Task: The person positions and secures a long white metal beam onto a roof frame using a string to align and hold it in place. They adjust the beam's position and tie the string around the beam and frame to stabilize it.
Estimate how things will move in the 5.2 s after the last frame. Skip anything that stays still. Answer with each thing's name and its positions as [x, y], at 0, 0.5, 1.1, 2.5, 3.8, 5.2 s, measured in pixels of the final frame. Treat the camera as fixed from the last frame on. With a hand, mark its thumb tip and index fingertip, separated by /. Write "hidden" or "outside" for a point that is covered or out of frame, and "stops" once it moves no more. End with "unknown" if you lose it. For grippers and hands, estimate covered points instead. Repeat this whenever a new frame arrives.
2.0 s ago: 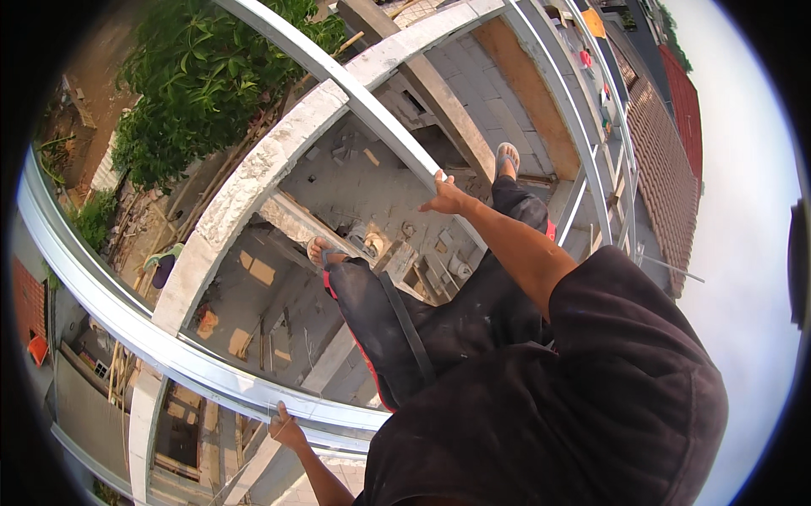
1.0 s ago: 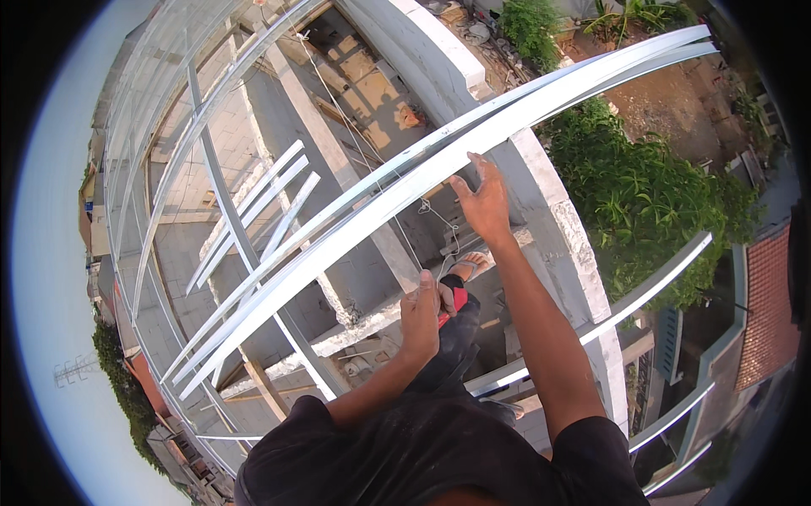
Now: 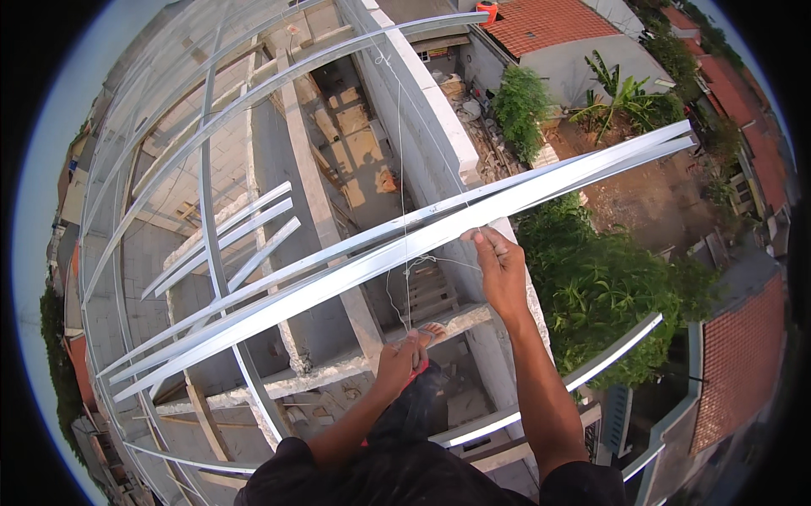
thin white string: [424, 261] [414, 324] [520, 290] [526, 217] [604, 195] [462, 400]
left hand: [414, 331]/[414, 365] [372, 275]/[378, 281] [385, 72]/[394, 83] [392, 18]/[397, 30] [386, 37]/[385, 42] [297, 326]/[306, 333]
right hand: [478, 235]/[466, 240] [548, 405]/[533, 405] [565, 454]/[549, 452] [604, 472]/[593, 483] [653, 459]/[642, 457] [714, 463]/[714, 451]

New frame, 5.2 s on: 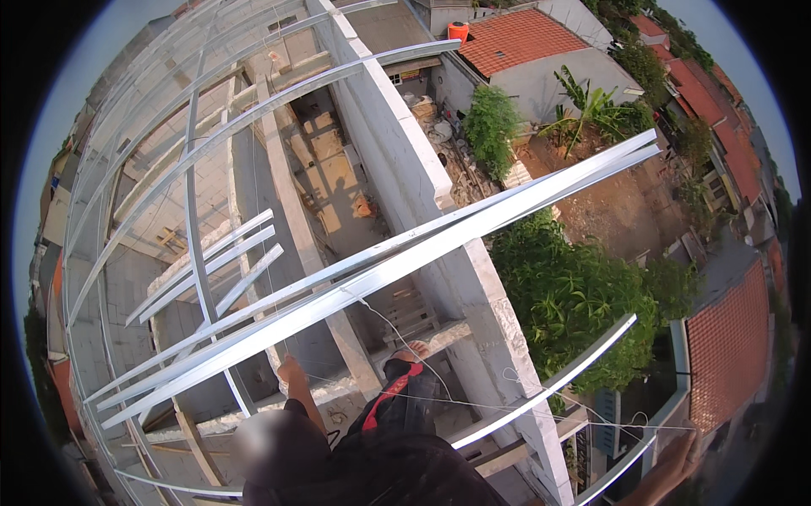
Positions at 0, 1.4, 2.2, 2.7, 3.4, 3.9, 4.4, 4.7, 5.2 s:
thin white string: [450, 401] [451, 408] [433, 420] [465, 422] [501, 495] [546, 498] [540, 483] stops
left hand: [285, 350]/[294, 356] [444, 426]/[439, 429] [453, 450]/[442, 449] [476, 441]/[471, 439] [523, 447]/[523, 443] [554, 428]/[555, 420] [553, 424]/[556, 414] [552, 426]/[554, 415] [548, 422]/[550, 409]
right hand: [698, 427]/[695, 417] outside [457, 500]/[460, 500] outside outside outside outside stops

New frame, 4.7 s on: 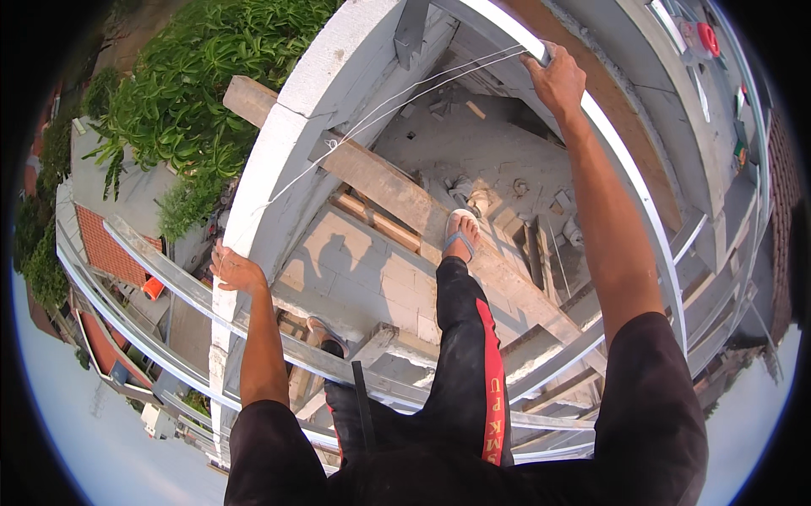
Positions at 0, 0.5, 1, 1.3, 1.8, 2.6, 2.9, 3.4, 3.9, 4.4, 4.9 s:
thin white string: [367, 123] [375, 126] [380, 121] [385, 124] [384, 112] [430, 51] outside outside [406, 23] [410, 15] [399, 9]
left hand: [227, 245]/[221, 238] [231, 247]/[223, 242] [233, 249]/[223, 244] [233, 253]/[226, 248] [226, 250]/[221, 245] [213, 163]/[225, 122] outside outside outside stops
right hand: [533, 58]/[545, 43] [526, 61]/[548, 44] [526, 69]/[552, 36] [530, 75]/[553, 39] [534, 66]/[558, 28] [611, 48]/[615, 66] [642, 50]/[636, 61] [707, 102]/[722, 92] [559, 2]/outside outside outside

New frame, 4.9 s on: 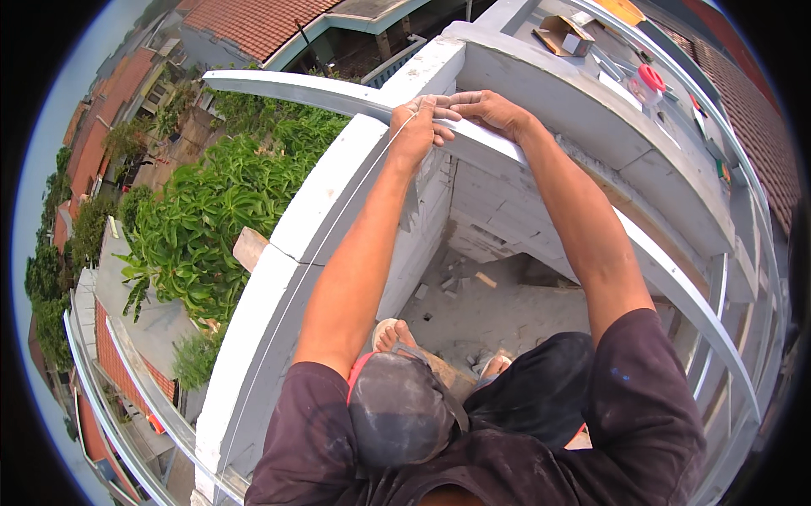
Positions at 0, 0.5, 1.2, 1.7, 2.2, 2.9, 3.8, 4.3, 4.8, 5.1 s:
thin white string: [387, 147] [391, 146] [401, 159] [407, 157] [405, 159] [381, 167] [287, 372] [310, 368] [313, 371] [320, 369]
left hand: [436, 95]/[452, 104] [444, 90]/[463, 99] [448, 148]/[442, 140] [449, 164]/[454, 183] [457, 188]/[458, 206] [413, 125]/[396, 124] [456, 119]/[445, 115] [457, 119]/[452, 115] [467, 111]/[462, 106] [472, 116]/[469, 111]
right hand: [454, 108]/[439, 101] [449, 110]/[437, 102] [453, 105]/[455, 103] [455, 104]/[453, 103] [468, 182]/[470, 192] [452, 173]/[442, 164] [459, 155]/[462, 158] [468, 152]/[468, 144] [471, 148]/[473, 143] [477, 146]/[478, 142]

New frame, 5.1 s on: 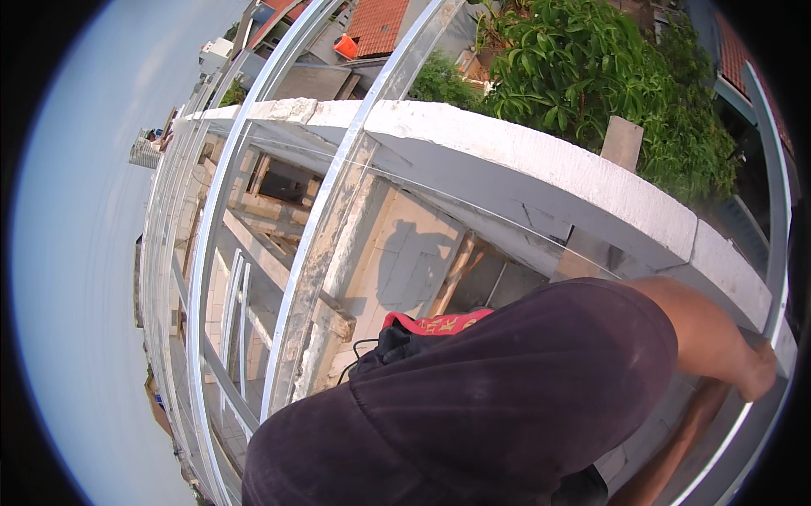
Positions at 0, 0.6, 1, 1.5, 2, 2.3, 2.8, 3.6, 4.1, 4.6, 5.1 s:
thin white string: [507, 221] [606, 271] [687, 323] [720, 312] [716, 319] [690, 331] [466, 253] [473, 229] [696, 366] [696, 365] [708, 389]
left hand: [745, 391]/[748, 387] [747, 388]/[748, 382] [753, 375]/[753, 364] [767, 343]/[767, 327] [757, 353]/[756, 348] [758, 342]/[757, 339] [725, 439]/[729, 433] [726, 428]/[726, 424] [741, 396]/[739, 381] [731, 409]/[733, 397] [744, 417]/[752, 411]
right hand: [720, 388]/[720, 385] [713, 385]/[714, 384] [723, 374]/[729, 371] [731, 347]/[738, 345] [721, 366]/[722, 361] [720, 368]/[721, 363] [717, 397]/[718, 395] [714, 400]/[717, 401] [709, 384]/[708, 382] [696, 392]/[695, 390] [707, 400]/[707, 389]

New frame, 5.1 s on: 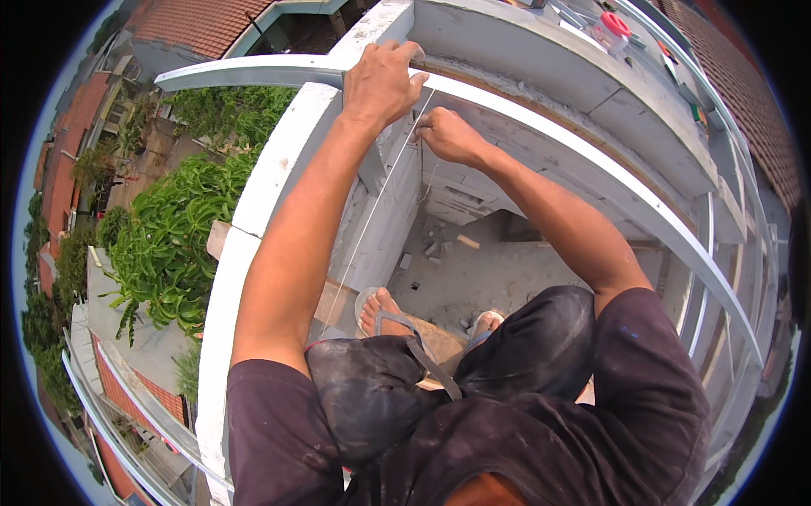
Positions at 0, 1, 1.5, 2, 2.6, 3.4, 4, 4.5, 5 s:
thin white string: [405, 144] [408, 128] [404, 130] [402, 123] [392, 112] [389, 110] [371, 116] [381, 137] [414, 123]
left hand: [424, 77]/[419, 64] [436, 85]/[428, 78] [437, 71]/[428, 66] [428, 64]/[419, 50] [415, 67]/[404, 64] [406, 76]/[398, 74] [427, 78]/[411, 76] [427, 85]/[422, 70] [437, 87]/[437, 79]
right hand: [423, 135]/[415, 138] [454, 53]/[446, 63] [517, 11]/[509, 12] [634, 89]/[632, 75] [431, 117]/[446, 92] [447, 145]/[441, 135] [441, 174]/[436, 170] [425, 223]/[420, 217] [466, 75]/[455, 81]

